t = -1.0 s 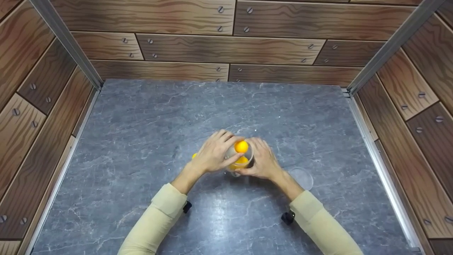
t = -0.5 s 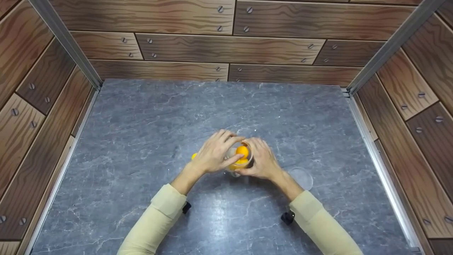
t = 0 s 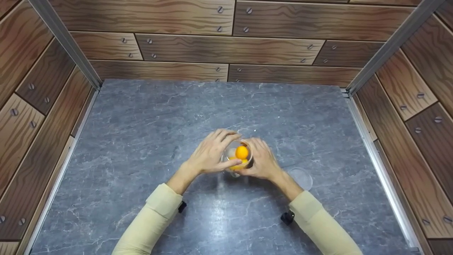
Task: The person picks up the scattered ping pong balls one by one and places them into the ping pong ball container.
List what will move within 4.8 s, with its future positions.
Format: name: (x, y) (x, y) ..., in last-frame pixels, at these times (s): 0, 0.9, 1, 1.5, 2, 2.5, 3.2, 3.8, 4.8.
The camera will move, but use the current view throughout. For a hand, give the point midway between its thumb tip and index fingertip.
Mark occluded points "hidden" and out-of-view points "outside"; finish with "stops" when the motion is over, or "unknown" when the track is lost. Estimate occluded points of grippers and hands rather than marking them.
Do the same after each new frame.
orange ping pong ball: (196, 158) (196, 158) (196, 158) (196, 158) (196, 158) (196, 158) (197, 160) (197, 160) (203, 152)
left hand: (248, 151) (229, 154) (227, 154) (215, 157) (211, 159) (211, 161) (210, 161) (208, 161) (213, 155)

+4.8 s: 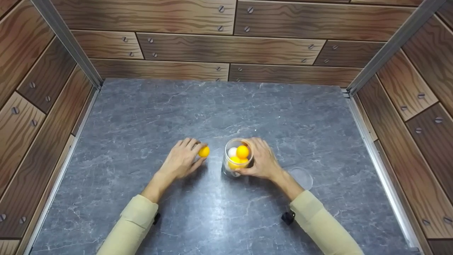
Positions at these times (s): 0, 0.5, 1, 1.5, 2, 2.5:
orange ping pong ball: (204, 152) (209, 152) (212, 150) (219, 148) (228, 146) (233, 146)
left hand: (214, 154) (219, 154) (222, 153) (229, 150) (237, 149) (242, 149)

